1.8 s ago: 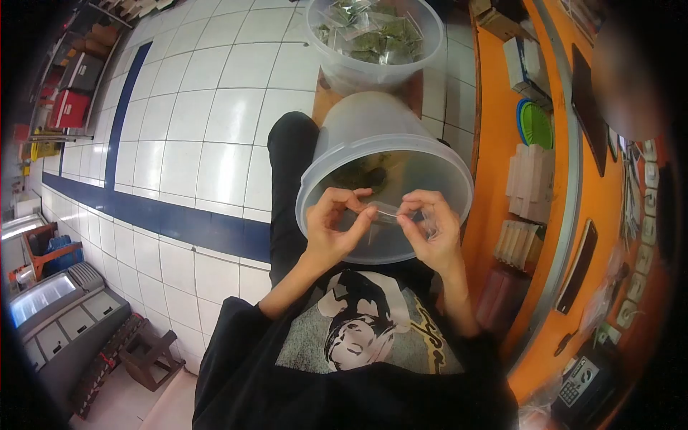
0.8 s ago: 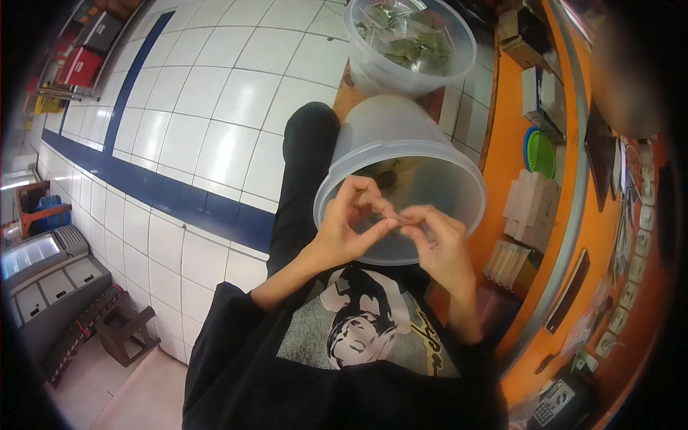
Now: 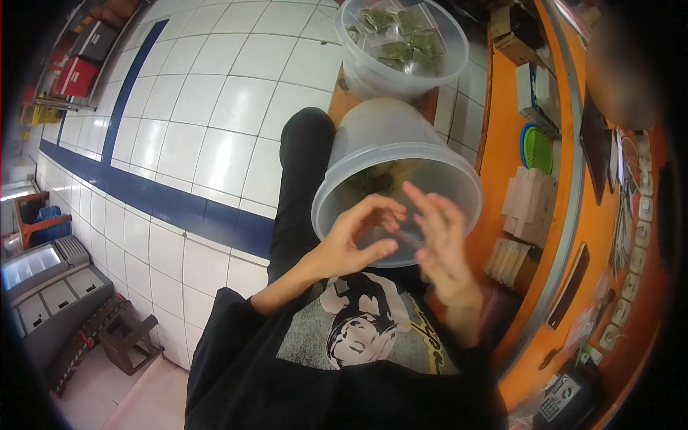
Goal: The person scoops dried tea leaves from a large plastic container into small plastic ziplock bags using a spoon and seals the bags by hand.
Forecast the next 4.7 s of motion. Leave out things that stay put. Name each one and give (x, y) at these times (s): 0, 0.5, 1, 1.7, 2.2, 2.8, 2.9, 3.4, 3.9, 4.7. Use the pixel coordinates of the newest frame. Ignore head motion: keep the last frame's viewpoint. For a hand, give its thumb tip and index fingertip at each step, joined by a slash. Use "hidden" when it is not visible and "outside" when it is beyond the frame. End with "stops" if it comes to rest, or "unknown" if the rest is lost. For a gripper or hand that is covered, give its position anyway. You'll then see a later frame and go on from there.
small ziplock bag: hidden (400, 224) (388, 207) (389, 225) (370, 228) (372, 251) (377, 258) (376, 235) (367, 205) (368, 185)
black spoon: (382, 183) (382, 183) (382, 183) (382, 183) (382, 183) (390, 173) (391, 171) (396, 165) (399, 163) (413, 174)
left hand: (397, 245)/(401, 208) (396, 233)/(393, 223) (395, 236)/(384, 228) (390, 234)/(387, 208) (372, 246)/(371, 209) (374, 276)/(370, 247) (378, 282)/(376, 252) (384, 254)/(377, 233) (376, 216)/(365, 189) (375, 195)/(360, 158)
right hand: (420, 247)/(429, 193) (417, 219)/(443, 185) (388, 239)/(397, 225) (399, 243)/(397, 232) (390, 210)/(385, 197) (392, 134)/(397, 129) (382, 134)/(386, 131) (409, 154)/(409, 155) (425, 144)/(413, 144) (435, 183)/(436, 172)

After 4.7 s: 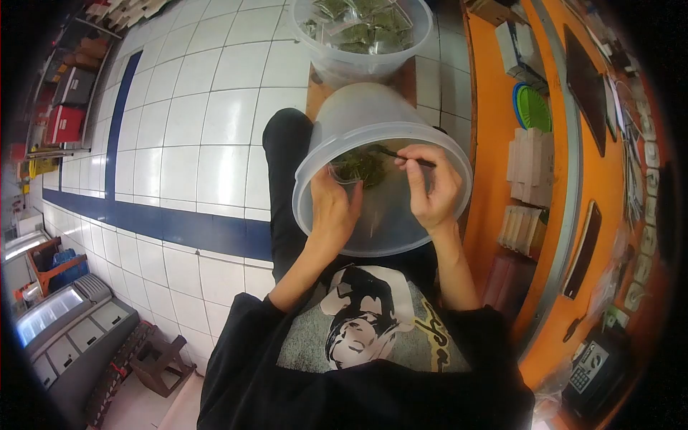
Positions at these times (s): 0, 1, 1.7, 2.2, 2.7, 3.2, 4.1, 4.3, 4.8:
small ziplock bag: (346, 175) (385, 193) (385, 211) (513, 7) hidden hidden hidden hidden hidden
black spoon: (396, 155) (376, 160) stops
left hand: (357, 184)/(330, 151) (367, 190)/(347, 172) (375, 215)/(355, 187) (360, 204)/(368, 191) (322, 203)/(331, 200) (353, 155)/(338, 128) unknown
right hand: (410, 162)/(409, 149) (406, 193)/(410, 174) (399, 216)/(398, 204) (513, 126)/(520, 95) (579, 294)/(579, 276) (409, 79)/(411, 74) unknown

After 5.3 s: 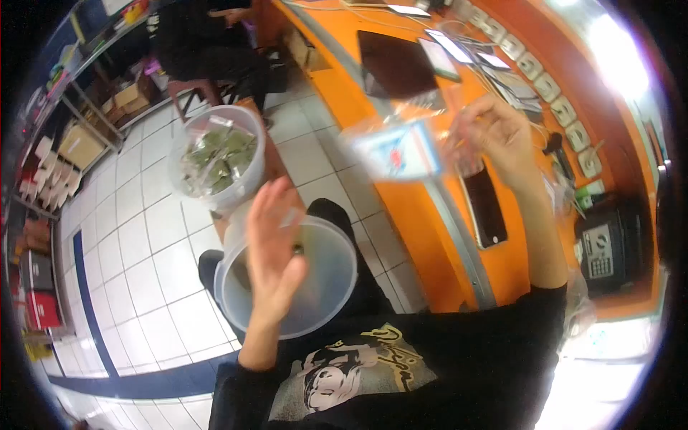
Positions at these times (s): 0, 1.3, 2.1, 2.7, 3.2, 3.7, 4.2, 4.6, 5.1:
clear plastic packet with blue and red label: (398, 150) (438, 149) (486, 148) (508, 148) stops
stack of empty ziplock bags: hidden (544, 124) (444, 171) (499, 180) (472, 247) (366, 298) (350, 287) (365, 272) (337, 284)
left hand: (301, 259)/(260, 190) (433, 163)/(401, 129) (417, 168)/(407, 150) (484, 180)/(483, 153) (456, 253)/(456, 226) (363, 305)/(358, 284) (337, 294)/(334, 281) (309, 281)/(303, 272) (312, 295)/(307, 290)
right hand: (467, 130)/(464, 121) (573, 136)/(561, 116) (472, 164)/(474, 155) (506, 199)/(513, 153) (485, 252)/(491, 254) (354, 303)/(368, 268) (343, 283)/(342, 257) (343, 267)/(347, 253) (318, 288)/(316, 283)

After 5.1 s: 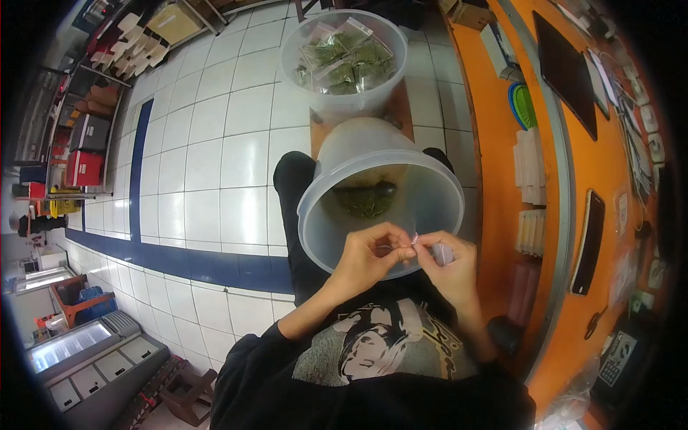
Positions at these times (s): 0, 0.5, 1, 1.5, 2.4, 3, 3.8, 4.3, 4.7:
black spoon: (374, 189) (374, 189) (374, 189) (387, 191) (362, 184) (387, 200) (381, 184) (391, 178) (385, 173)
stack of empty ziplock bags: (443, 254) (431, 258) (417, 219) hidden hidden hidden hidden hidden hidden
small ziplock bag: (417, 231) (403, 239) (349, 253) (286, 240) (290, 243) (268, 247) (280, 251) (290, 258) (287, 256)
left hand: (409, 252)/(407, 245) (399, 253)/(396, 223) (359, 264)/(352, 233) (280, 229)/(269, 207) (287, 230)/(278, 209) (259, 249)/(241, 224) (275, 270)/(266, 246) (292, 279)/(275, 254) (292, 274)/(274, 254)
right hand: (420, 248)/(422, 242) (422, 251)/(419, 244) (384, 216)/(385, 209) (356, 187)/(356, 186) (364, 173)/(364, 162) (395, 180)/(399, 181) (383, 175)/(386, 180) (396, 172)/(398, 170) (397, 171)/(398, 167)

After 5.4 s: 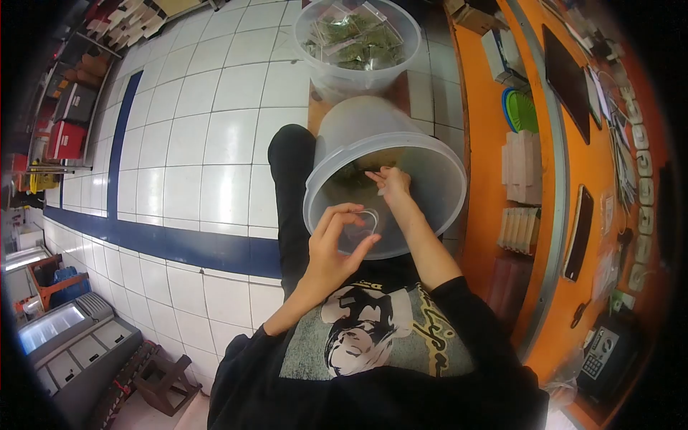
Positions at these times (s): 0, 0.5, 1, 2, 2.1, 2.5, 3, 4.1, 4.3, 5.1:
black spoon: (368, 172) (385, 154) (384, 156) (384, 168) (384, 170) (383, 177) (383, 177) (383, 177) hidden hidden
stack of empty ziplock bags: hidden (401, 183) (408, 182) (388, 204) (398, 203) (438, 201) (432, 208) (450, 182) (417, 208) (436, 246)
small ziplock bag: (363, 224) (349, 189) (349, 189) (363, 189) (364, 190) (389, 201) (393, 206) hidden hidden hidden
left hand: (375, 236)/(358, 223) (363, 194)/(336, 169) (362, 196)/(333, 169) (376, 198)/(352, 165) (375, 198)/(350, 166) (375, 199)/(355, 176) (378, 203)/(351, 186) (355, 204)/(334, 169) (375, 214)/(365, 180) (382, 222)/(374, 216)
right hand: (382, 166)/(382, 166) (398, 149)/(397, 146) (407, 146)/(405, 143) (383, 200)/(380, 161) (383, 198)/(377, 167) (408, 201)/(407, 192) (407, 204)/(411, 184) (435, 181)/(439, 128) (401, 219)/(410, 165) (394, 242)/(417, 226)

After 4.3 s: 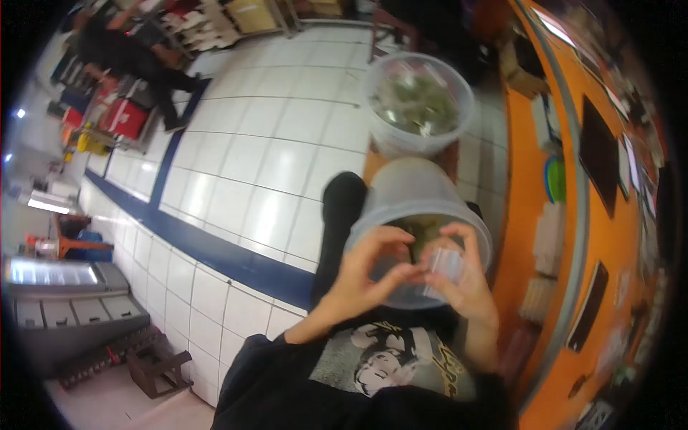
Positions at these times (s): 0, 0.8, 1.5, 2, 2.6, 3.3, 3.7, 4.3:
stack of empty ziplock bags: (443, 269) (452, 303) (466, 279) hidden hidden hidden hidden hidden
small ziplock bag: hidden (422, 280) (424, 260) (428, 277) (343, 268) (337, 268) (350, 268) (350, 265)
left hand: (408, 268)/(406, 240) (413, 276)/(407, 269) (428, 277)/(422, 272) (422, 282)/(433, 251) (346, 275)/(339, 240) (334, 266)/(323, 238) (347, 264)/(336, 232) (346, 260)/(335, 230)
right hand: (428, 276)/(444, 232) (419, 294)/(440, 284) (443, 266)/(448, 261) (431, 281)/(430, 272) (411, 257)/(416, 248) (414, 228)/(410, 229) (405, 231)/(404, 230) (402, 220)/(401, 214)

